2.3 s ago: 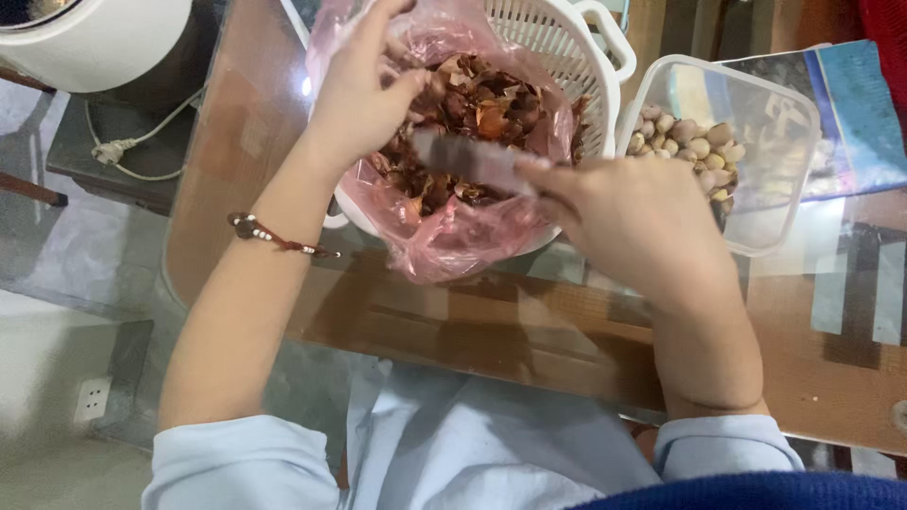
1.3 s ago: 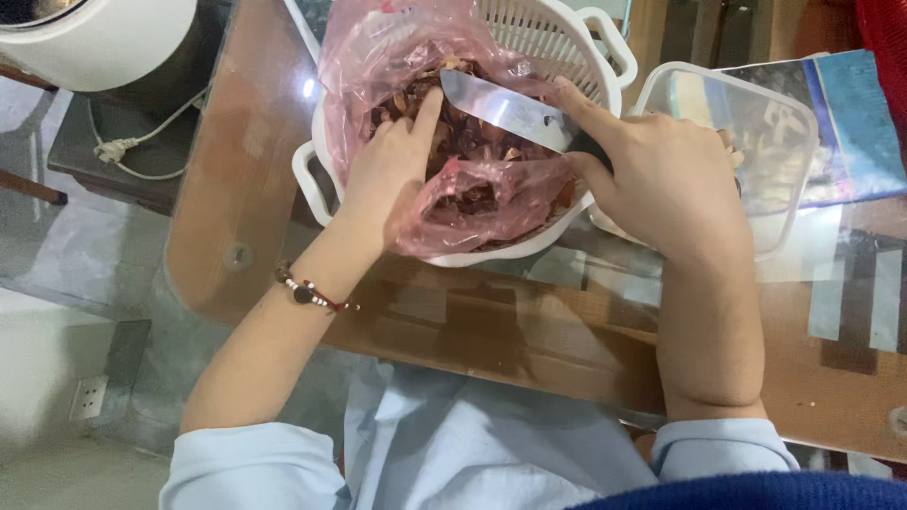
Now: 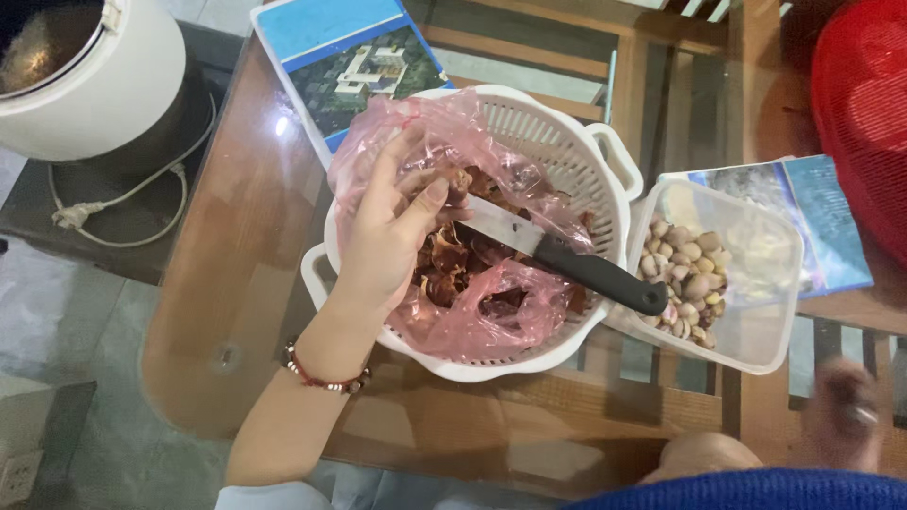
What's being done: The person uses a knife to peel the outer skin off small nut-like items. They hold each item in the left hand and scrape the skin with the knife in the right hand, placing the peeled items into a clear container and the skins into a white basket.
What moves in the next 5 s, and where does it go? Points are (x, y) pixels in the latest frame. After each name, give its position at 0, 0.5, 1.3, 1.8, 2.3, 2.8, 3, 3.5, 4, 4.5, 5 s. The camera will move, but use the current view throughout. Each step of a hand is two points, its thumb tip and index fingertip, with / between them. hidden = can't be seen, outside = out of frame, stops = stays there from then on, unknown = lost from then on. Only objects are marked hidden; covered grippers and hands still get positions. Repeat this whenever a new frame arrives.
black-handled kitchen knife: (546, 248) (546, 248) (537, 258) (582, 271) (572, 288) (563, 270) (573, 266) (661, 242) (673, 324) (672, 373) (673, 340)
pink plastic bag of shallot skins: (461, 234) (461, 234) (461, 234) (461, 234) (461, 234) (461, 234) (461, 234) (509, 231) (503, 231) (476, 207) (481, 212)
left hand: (440, 185)/(421, 129) (435, 187)/(418, 133) (439, 193)/(402, 127) (430, 203)/(399, 134) (411, 228)/(374, 161) (404, 241)/(368, 173) (410, 243)/(373, 170) (531, 339)/(556, 292) (476, 258)/(485, 237) (458, 150)/(494, 92) (459, 168)/(505, 101)
right hand: outside/(776, 242) (880, 327)/(755, 197) (549, 279)/(540, 213) (554, 260)/(551, 182) (572, 288)/(558, 219) (566, 265)/(549, 217) (568, 263)/(555, 196) (643, 249)/(655, 169) (654, 326)/(646, 235) (641, 381)/(621, 283) (640, 359)/(648, 262)

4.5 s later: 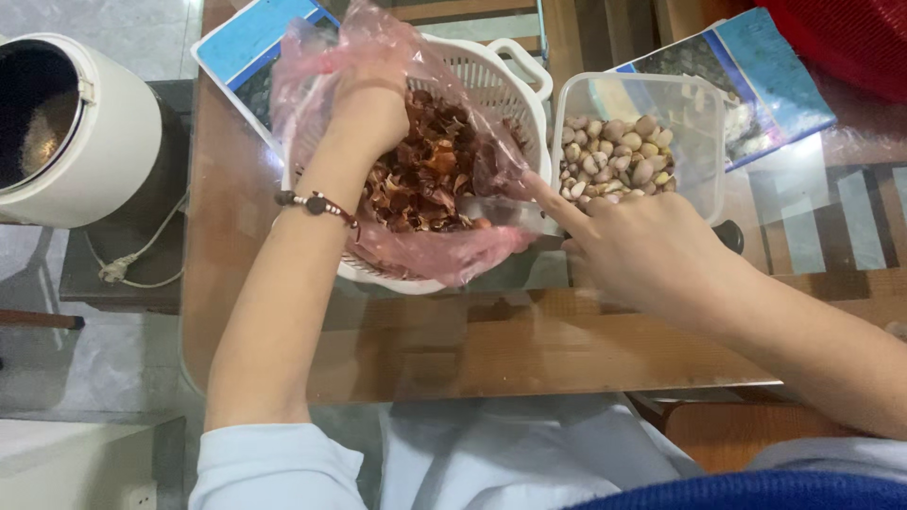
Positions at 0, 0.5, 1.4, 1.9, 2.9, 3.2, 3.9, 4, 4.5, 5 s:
black-handled kitchen knife: (564, 222) (561, 193) (572, 201) (587, 205) (531, 136) (553, 141) (533, 188) (535, 188) (538, 190) (545, 205)
pink plastic bag of shallot skins: (418, 153) (425, 157) (435, 163) (434, 168) (451, 160) (446, 165) (430, 178) stops
left hand: (384, 103)/(402, 40) (394, 122)/(413, 45) (425, 163)/(425, 118) (487, 322)/(507, 281) (520, 300)/(544, 266) (476, 274)/(501, 241) (396, 433)/(568, 339) (437, 461)/(584, 374) (528, 470)/(615, 415) (439, 157)/(447, 145)
right hand: (576, 256)/(531, 168) (573, 238)/(552, 142) (604, 239)/(588, 155) (624, 240)/(594, 165) (539, 159)/(513, 96) (571, 164)/(543, 95) (541, 219)/(511, 141) (548, 222)/(515, 143) (550, 223)/(515, 140) (597, 236)/(520, 175)

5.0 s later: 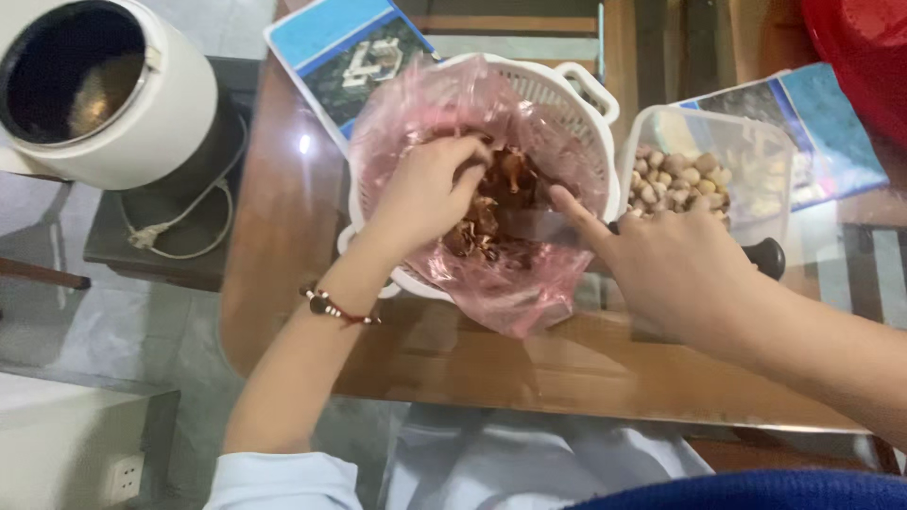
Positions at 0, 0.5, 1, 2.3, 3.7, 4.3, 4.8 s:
black-handled kitchen knife: (595, 231) (606, 252) (566, 223) (598, 196) (592, 195) (551, 169) (456, 193)
pink plastic bag of shallot skins: (482, 198) (474, 193) (455, 180) stops
left hand: (485, 171)/(493, 159) (473, 215)/(482, 163) (497, 303)/(499, 273) (448, 165)/(444, 140) (461, 149)/(450, 127) (454, 136)/(470, 134) (451, 142)/(482, 143)
right hand: (635, 265)/(565, 196) (632, 294)/(590, 209) (567, 246)/(541, 170) (603, 218)/(604, 134) (618, 227)/(619, 148) (592, 218)/(585, 130) (504, 226)/(487, 140)

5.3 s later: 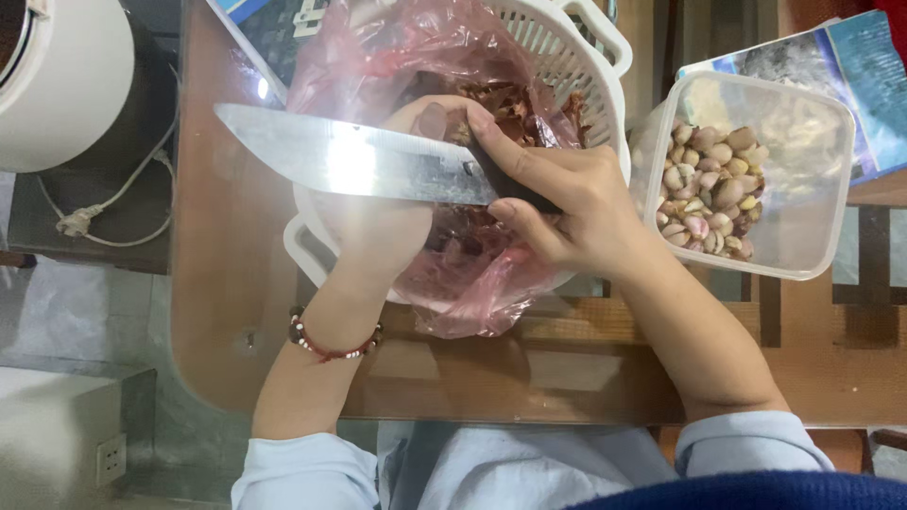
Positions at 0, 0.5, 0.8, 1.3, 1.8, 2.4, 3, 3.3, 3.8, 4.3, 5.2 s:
black-handled kitchen knife: (439, 170) (430, 156) (425, 136) (432, 131) (434, 120) (453, 99) (472, 95) (516, 109) (450, 129) (429, 151) (422, 116)
small shallot: (448, 125) (453, 117) (456, 113) (459, 112) (462, 110) (457, 111) (458, 113) (415, 92) (434, 105) (452, 118) (441, 100)
left hand: (439, 111)/(481, 120) (445, 127)/(466, 117) (444, 132)/(470, 101) (440, 140)/(464, 102) (446, 138)/(466, 99) (446, 121)/(462, 96) (452, 134)/(449, 94) (417, 112)/(411, 71) (436, 143)/(442, 99) (436, 142)/(454, 116) (420, 141)/(434, 94)
right hand: (495, 205)/(481, 119) (486, 194)/(479, 111) (487, 181)/(483, 108) (494, 177)/(482, 101) (495, 170)/(485, 94) (503, 158)/(484, 98) (519, 154)/(499, 91) (531, 127)/(492, 87) (525, 183)/(510, 81) (501, 197)/(484, 111) (480, 172)/(470, 101)

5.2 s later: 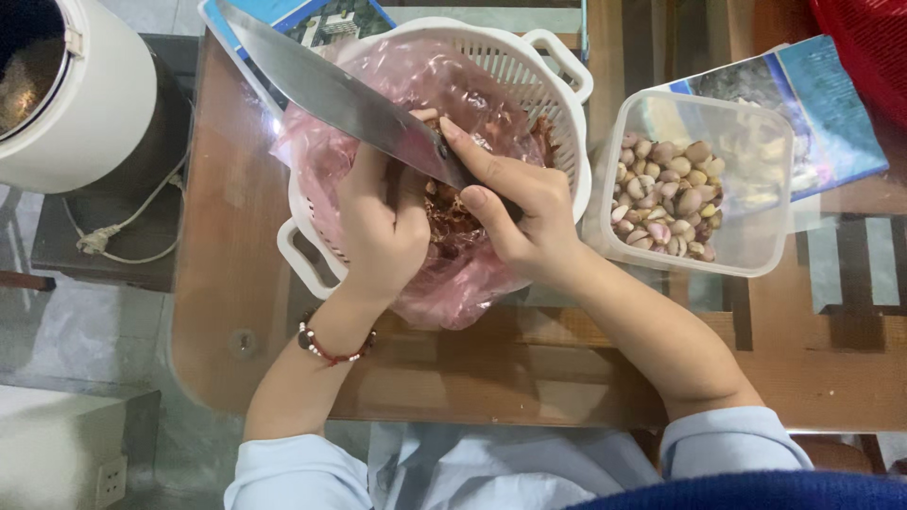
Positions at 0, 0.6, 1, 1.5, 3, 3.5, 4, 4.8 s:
black-handled kitchen knife: (414, 142) (457, 120) (443, 131) (439, 139) (428, 132) (439, 123) (428, 166) (414, 164)
small shallot: (431, 127) (426, 131) (426, 140) (394, 147) (418, 155) (412, 140) stops
left hand: (413, 163)/(425, 123) (420, 149)/(411, 116) (429, 161)/(408, 119) (407, 169)/(387, 127) (431, 173)/(405, 149) (417, 162)/(403, 120) (416, 167)/(418, 130) (417, 170)/(418, 132)
right hand: (467, 189)/(456, 128) (493, 170)/(469, 115) (481, 176)/(453, 127) (472, 155)/(442, 136) (468, 174)/(443, 133) (475, 155)/(461, 121) (472, 192)/(449, 122) (456, 195)/(431, 139)

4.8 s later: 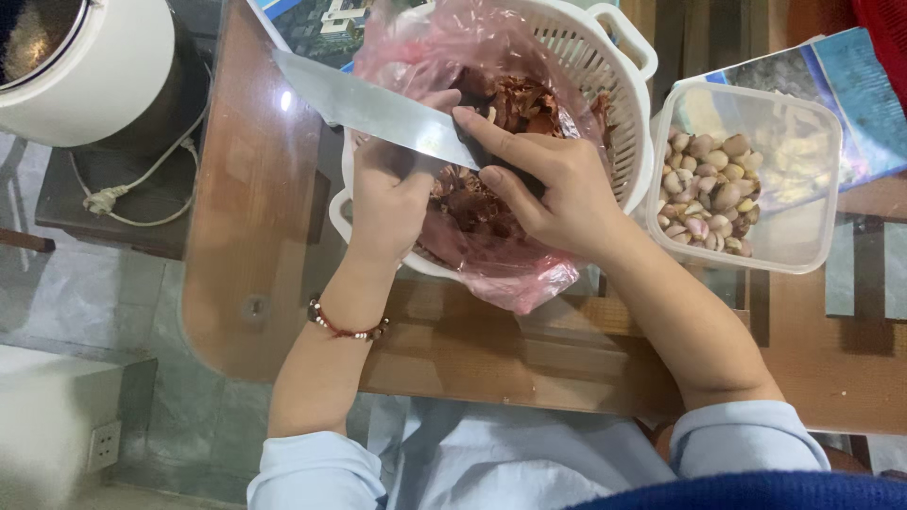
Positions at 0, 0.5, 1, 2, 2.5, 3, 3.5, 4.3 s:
black-handled kitchen knife: (446, 137) (466, 142) (455, 146) (479, 128) (478, 131) (446, 114) (481, 107) (499, 95)
small shallot: (444, 109) (442, 108) (440, 115) (443, 118) (439, 107) (431, 121) (450, 105) (469, 85)
left hand: (445, 146)/(449, 104) (444, 135)/(427, 91) (434, 135)/(418, 81) (447, 140)/(436, 105) (436, 134)/(437, 95) (434, 136)/(382, 63) (442, 124)/(412, 61) (472, 85)/(446, 26)
right hand: (488, 174)/(467, 112) (507, 173)/(491, 87) (498, 179)/(471, 107) (505, 151)/(478, 111) (506, 158)/(476, 98) (495, 156)/(469, 107) (515, 136)/(479, 97) (527, 126)/(500, 76)

